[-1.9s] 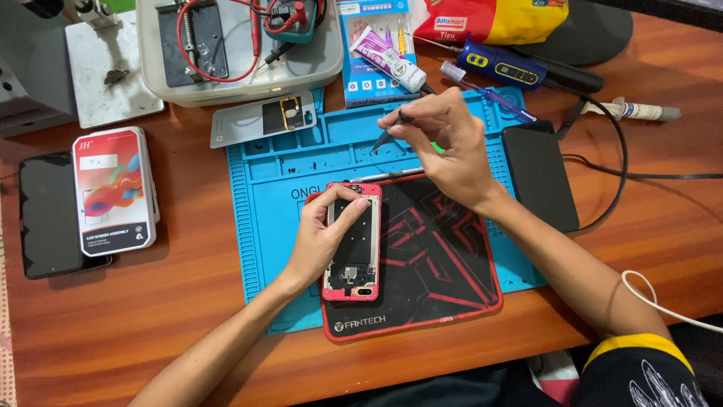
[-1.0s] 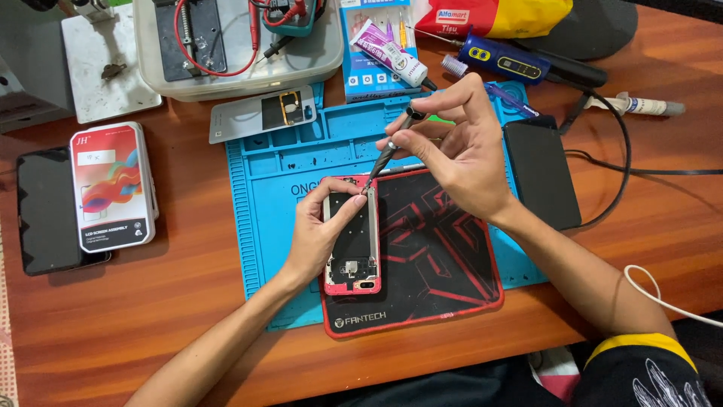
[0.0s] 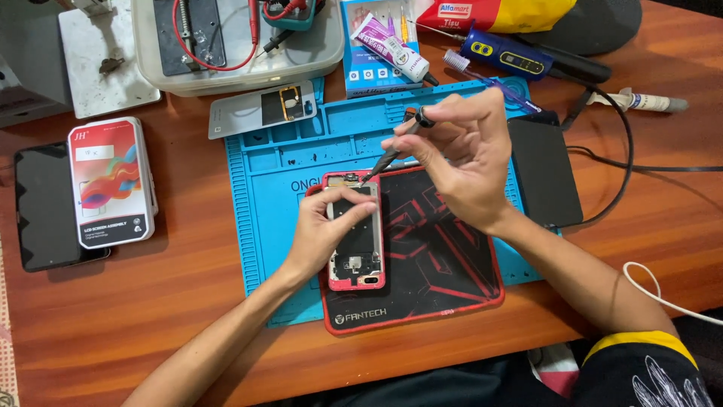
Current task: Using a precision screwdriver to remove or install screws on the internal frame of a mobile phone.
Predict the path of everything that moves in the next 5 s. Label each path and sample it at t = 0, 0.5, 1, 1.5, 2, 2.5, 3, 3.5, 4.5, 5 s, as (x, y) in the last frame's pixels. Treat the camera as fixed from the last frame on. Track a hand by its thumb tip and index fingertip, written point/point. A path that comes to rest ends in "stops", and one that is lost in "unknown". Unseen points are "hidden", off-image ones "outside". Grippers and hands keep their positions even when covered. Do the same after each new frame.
opened red smartphone: (355, 231) (373, 244) (372, 244) (373, 242) (373, 243) (372, 243) (363, 235) stops
dark precision screwdriver: (394, 149) (373, 180) (372, 184) (371, 184) (370, 188) (366, 191) (395, 165) (384, 176) (389, 158) (394, 151)
left hand: (372, 206)/(372, 204) (393, 234)/(393, 228) (392, 234)/(391, 226) (393, 234)/(393, 228) (393, 238)/(393, 233) (392, 238)/(392, 233) (382, 210)/(382, 202) (379, 207)/(378, 199) (361, 201)/(321, 140) (361, 203)/(317, 142)
right hand: (404, 142)/(435, 115) (371, 182)/(382, 171) (370, 187)/(378, 179) (368, 190)/(377, 179) (367, 193)/(384, 184) (362, 195)/(376, 186) (401, 160)/(413, 124) (389, 171)/(393, 140) (380, 169)/(398, 150) (388, 155)/(404, 137)

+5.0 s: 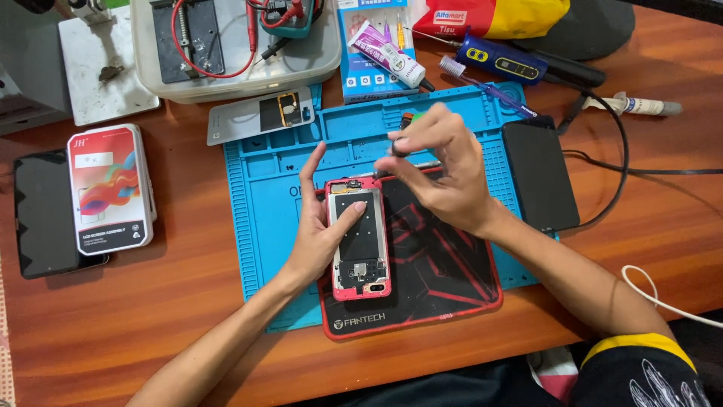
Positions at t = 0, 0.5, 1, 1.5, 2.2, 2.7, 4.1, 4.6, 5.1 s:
dark precision screwdriver: (391, 156) (384, 136) (393, 122) (382, 163) (381, 160) (374, 169) (371, 162) (387, 122) (401, 125)
left hand: (359, 207)/(316, 147) (356, 203)/(323, 148) (366, 201)/(369, 196) (366, 202)/(365, 194) (359, 202)/(340, 154) (360, 204)/(338, 153) (364, 208)/(337, 154) (367, 207)/(364, 181) (360, 204)/(358, 196)
right hand: (386, 160)/(401, 142) (393, 131)/(403, 100) (400, 119)/(415, 91) (394, 155)/(403, 120) (385, 164)/(396, 137) (377, 177)/(378, 159) (367, 173)/(370, 147) (395, 119)/(411, 99) (407, 107)/(436, 78)

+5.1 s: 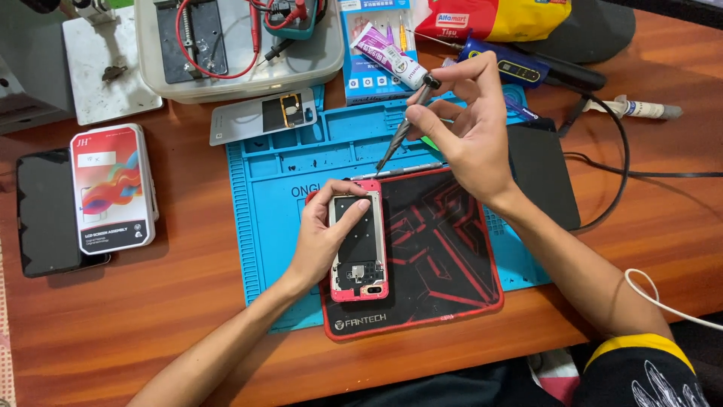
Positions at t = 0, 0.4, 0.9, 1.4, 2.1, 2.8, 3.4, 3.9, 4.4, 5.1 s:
dark precision screwdriver: (403, 127) (395, 142) (385, 161) (384, 166) (379, 181) (372, 178) (368, 185) stops
left hand: (362, 204)/(359, 197) (368, 209)/(364, 198) (365, 207)/(363, 204) (365, 208)/(362, 203) (366, 208)/(373, 203) (393, 230)/(394, 228) stops
right hand: (409, 108)/(438, 80) (398, 122)/(422, 94) (390, 156)/(408, 123) (391, 164)/(408, 133) (379, 186)/(389, 158) (376, 181)/(386, 166) (373, 191)/(377, 181) (367, 196)/(380, 189) (366, 197)/(387, 186) (365, 195)/(375, 185)

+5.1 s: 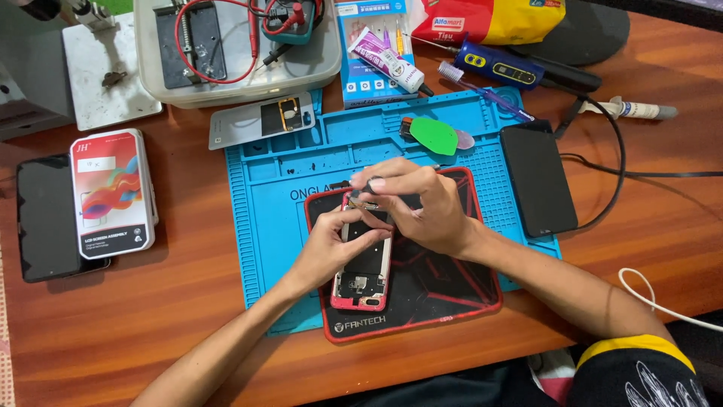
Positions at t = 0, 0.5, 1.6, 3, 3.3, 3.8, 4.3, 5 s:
opened red smartphone: (363, 250) (358, 245) (352, 242) (336, 195) stops
dark precision screwdriver: (365, 191) (398, 159) (388, 164) (370, 197) (366, 200) (361, 208) (351, 228) (359, 195)
left hand: (388, 235)/(391, 229) (370, 211)/(381, 212) (355, 203)/(365, 205) (331, 184)/(306, 142) (328, 182)/(305, 143) stops
right hand: (363, 197)/(373, 187) (405, 148)/(425, 119) (390, 161)/(420, 128) (364, 203)/(378, 188) (364, 209)/(373, 191) (360, 216)/(369, 197) (355, 234)/(358, 219) (372, 180)/(383, 153)

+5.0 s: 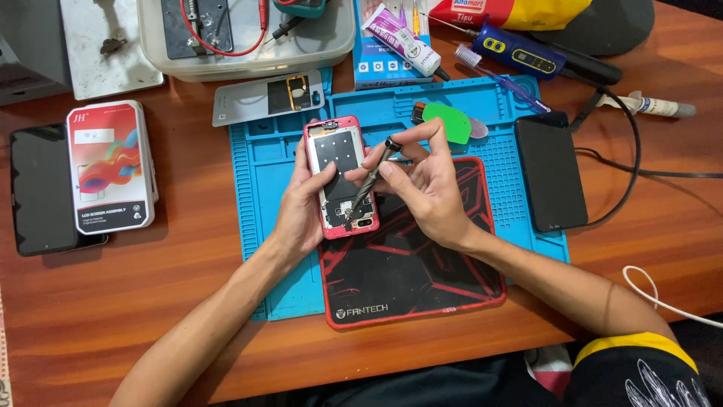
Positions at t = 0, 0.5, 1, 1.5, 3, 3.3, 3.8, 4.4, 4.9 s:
dark precision screwdriver: (371, 181) (371, 181) (370, 181) (371, 182) (360, 235) (354, 233) (350, 230) (412, 110) (406, 108)
left hand: (331, 166)/(312, 125) (334, 166)/(315, 123) (334, 165)/(315, 122) (335, 165)/(315, 121) (336, 168)/(313, 121) (334, 167)/(310, 121) (334, 166)/(309, 118) (326, 166)/(289, 123) (323, 163)/(329, 141)
right hand: (386, 166)/(398, 138) (384, 167)/(398, 139) (387, 166)/(401, 140) (385, 169)/(398, 142) (353, 251)/(358, 250) (346, 256)/(354, 245) (343, 251)/(344, 240) (425, 100)/(456, 73) (418, 100)/(443, 77)

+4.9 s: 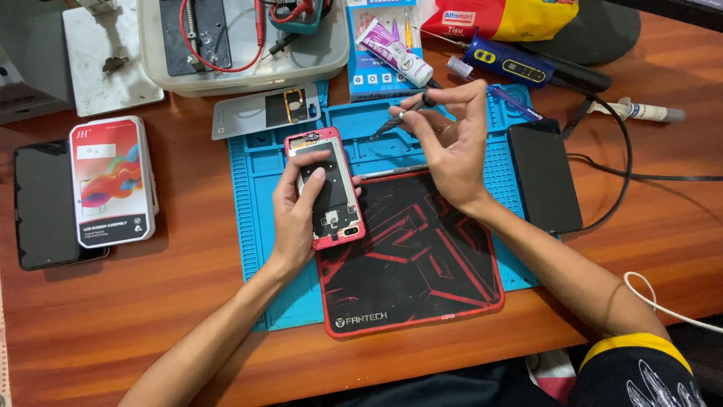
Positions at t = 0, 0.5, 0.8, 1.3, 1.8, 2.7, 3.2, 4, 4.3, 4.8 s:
dark precision screwdriver: (399, 119) (393, 133) (392, 137) (392, 144) (388, 157) (365, 205) (363, 206) (398, 127) (392, 125) (393, 124)
left hand: (319, 173)/(325, 151) (348, 187)/(351, 171) (346, 185)/(350, 176) (345, 185)/(345, 180) (351, 185)/(347, 165) (310, 169)/(302, 130) (311, 170)/(303, 132) (312, 173)/(316, 147) (312, 170)/(324, 161) (320, 168)/(329, 164)
right hand: (410, 111)/(434, 89) (409, 117)/(438, 97) (406, 123)/(437, 101) (406, 136)/(435, 117) (397, 158)/(432, 137) (369, 215)/(370, 202) (355, 218)/(359, 206) (411, 116)/(434, 89) (402, 117)/(420, 94) (406, 114)/(429, 90)

